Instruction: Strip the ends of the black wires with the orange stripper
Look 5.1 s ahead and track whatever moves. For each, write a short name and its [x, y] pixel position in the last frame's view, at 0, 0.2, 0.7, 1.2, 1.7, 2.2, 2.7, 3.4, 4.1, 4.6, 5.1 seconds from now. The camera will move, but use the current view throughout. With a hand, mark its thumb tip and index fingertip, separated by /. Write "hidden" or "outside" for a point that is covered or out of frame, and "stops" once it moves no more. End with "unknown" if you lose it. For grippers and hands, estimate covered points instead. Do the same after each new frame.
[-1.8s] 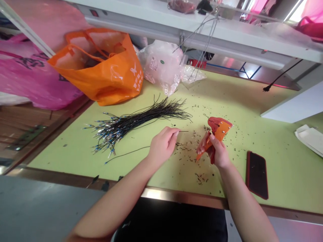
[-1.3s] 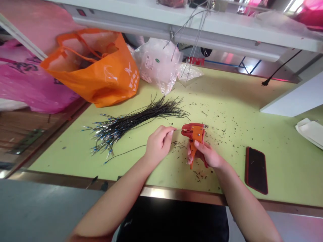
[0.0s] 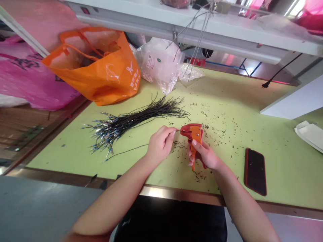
orange wire stripper: [195, 143] [195, 142] [196, 143] [219, 132] [192, 139] [195, 139] [196, 139] [197, 139] [200, 137] [205, 137] [204, 133]
black wire with blue tip: [144, 145] [145, 145] [143, 143] [133, 142] [143, 145] [143, 146] [144, 147] [143, 147] [143, 147] [145, 145] [151, 145]
left hand: [173, 132]/[178, 132] [173, 132]/[177, 133] [171, 132]/[176, 135] [159, 124]/[165, 124] [178, 137]/[181, 136] [179, 139]/[182, 140] [180, 141]/[184, 141] [181, 143]/[185, 142] [182, 143]/[185, 143] [182, 141]/[185, 140] [185, 140]/[187, 140]
right hand: [192, 140]/[190, 155] [192, 140]/[190, 155] [197, 147]/[189, 157] [225, 130]/[209, 136] [194, 140]/[183, 147] [200, 137]/[183, 140] [200, 137]/[184, 141] [202, 137]/[186, 144] [201, 136]/[191, 151] [192, 140]/[190, 139] [193, 134]/[191, 138]

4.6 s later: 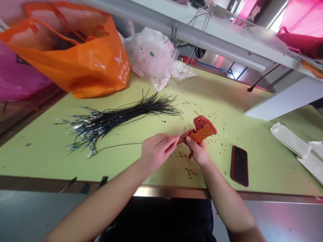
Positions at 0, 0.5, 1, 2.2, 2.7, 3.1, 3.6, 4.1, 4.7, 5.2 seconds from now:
orange wire stripper: [199, 135] [198, 131] [220, 126] [212, 127] [211, 127] [210, 127] [209, 127] stops
black wire with blue tip: [137, 143] [143, 143] [165, 136] hidden hidden hidden hidden hidden hidden hidden
black wire with blue tip: hidden hidden hidden hidden hidden hidden [118, 115] [96, 91] [94, 100] [80, 100]
left hand: [176, 139]/[179, 138] [178, 138]/[180, 139] [176, 137]/[176, 136] [149, 118]/[148, 112] [147, 117]/[148, 108] [146, 115]/[148, 114] [145, 103]/[145, 103] [108, 62]/[105, 63] [116, 80]/[111, 82] [86, 91]/[82, 93]
right hand: [186, 138]/[184, 138] [187, 132]/[185, 136] [209, 121]/[208, 124] [203, 123]/[202, 126] [202, 124]/[201, 127] [201, 124]/[201, 128] [199, 125]/[198, 129] stops

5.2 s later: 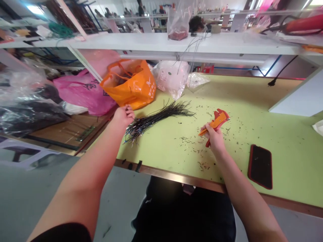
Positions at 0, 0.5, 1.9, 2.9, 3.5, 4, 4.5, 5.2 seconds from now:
orange wire stripper: [215, 124] [215, 125] [201, 131] [212, 125] [200, 132] [201, 133] [201, 134] [214, 125]
black wire with blue tip: [128, 112] [134, 134] [168, 144] [174, 136] [164, 140] [164, 141] [164, 141] [162, 136]
left hand: [131, 106]/[129, 107] [136, 118]/[136, 122] [179, 139]/[180, 138] [196, 128]/[199, 129] [187, 122]/[190, 124] [187, 124]/[190, 126] [185, 124]/[188, 126] [179, 117]/[182, 119]
right hand: [205, 123]/[206, 127] [205, 124]/[206, 127] [190, 136]/[190, 136] [199, 127]/[200, 131] [197, 133]/[192, 141] [198, 132]/[196, 143] [196, 132]/[197, 145] [214, 125]/[207, 133]

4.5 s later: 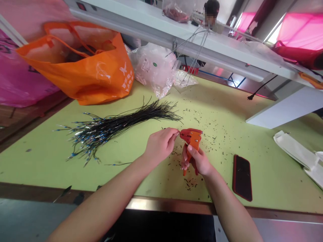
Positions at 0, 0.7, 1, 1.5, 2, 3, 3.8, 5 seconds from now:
orange wire stripper: [192, 147] [211, 140] [195, 144] [195, 144] [196, 144] [197, 144] [196, 144] [200, 140]
black wire with blue tip: [143, 156] [141, 149] [145, 160] [148, 159] [149, 158] [150, 160] stops
left hand: [173, 133]/[177, 136] [167, 124]/[170, 126] [181, 139]/[183, 139] [184, 143]/[187, 145] [184, 146]/[186, 145] [186, 146]/[184, 151] [185, 147]/[185, 152] [187, 145]/[185, 147]
right hand: [188, 146]/[186, 159] [212, 140]/[200, 148] [195, 145]/[183, 148] [197, 145]/[182, 136] unknown

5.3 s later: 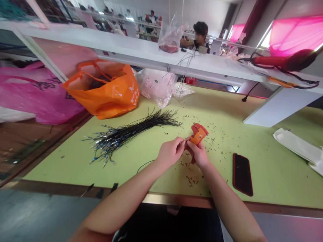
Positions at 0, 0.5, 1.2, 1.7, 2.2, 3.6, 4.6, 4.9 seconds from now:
orange wire stripper: [197, 138] [212, 135] [210, 135] [209, 135] [211, 136] [208, 136] stops
black wire with blue tip: [155, 160] [172, 154] [158, 150] [153, 145] [140, 130] hidden hidden hidden
black wire with blue tip: hidden hidden hidden hidden hidden hidden [132, 124] [125, 121]
left hand: [183, 143]/[183, 145] [175, 152]/[175, 154] [142, 157]/[143, 158] [129, 154]/[130, 155] [113, 136]/[114, 138] [131, 130]/[132, 127] [136, 122]/[137, 123] [127, 119]/[129, 120]
right hand: [188, 141]/[186, 143] [202, 132]/[203, 135] [201, 132]/[202, 134] [201, 132]/[202, 134] [203, 130]/[204, 134] [201, 131]/[202, 135] stops

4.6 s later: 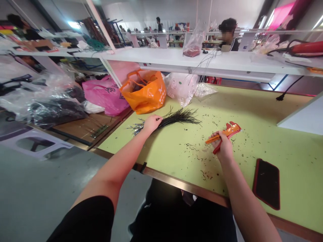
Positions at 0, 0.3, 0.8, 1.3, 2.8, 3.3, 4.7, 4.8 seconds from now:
orange wire stripper: [225, 134] [224, 135] [224, 135] [224, 135] [214, 135] [220, 135] [209, 141] [209, 141]
black wire with blue tip: [159, 120] [154, 117] [162, 121] [149, 101] [181, 144] [182, 142] [172, 143] [173, 143]
left hand: [162, 118]/[162, 119] [156, 115]/[157, 116] [164, 122]/[165, 124] [150, 100]/[152, 102] [179, 147]/[182, 147] [207, 135]/[209, 136] [197, 131]/[199, 134] [197, 131]/[199, 134]
right hand: [218, 130]/[219, 134] [218, 130]/[218, 134] [217, 129]/[219, 134] [216, 130]/[218, 134] [205, 135]/[207, 137] [209, 133]/[209, 135] [207, 140]/[202, 150] [208, 140]/[203, 150]

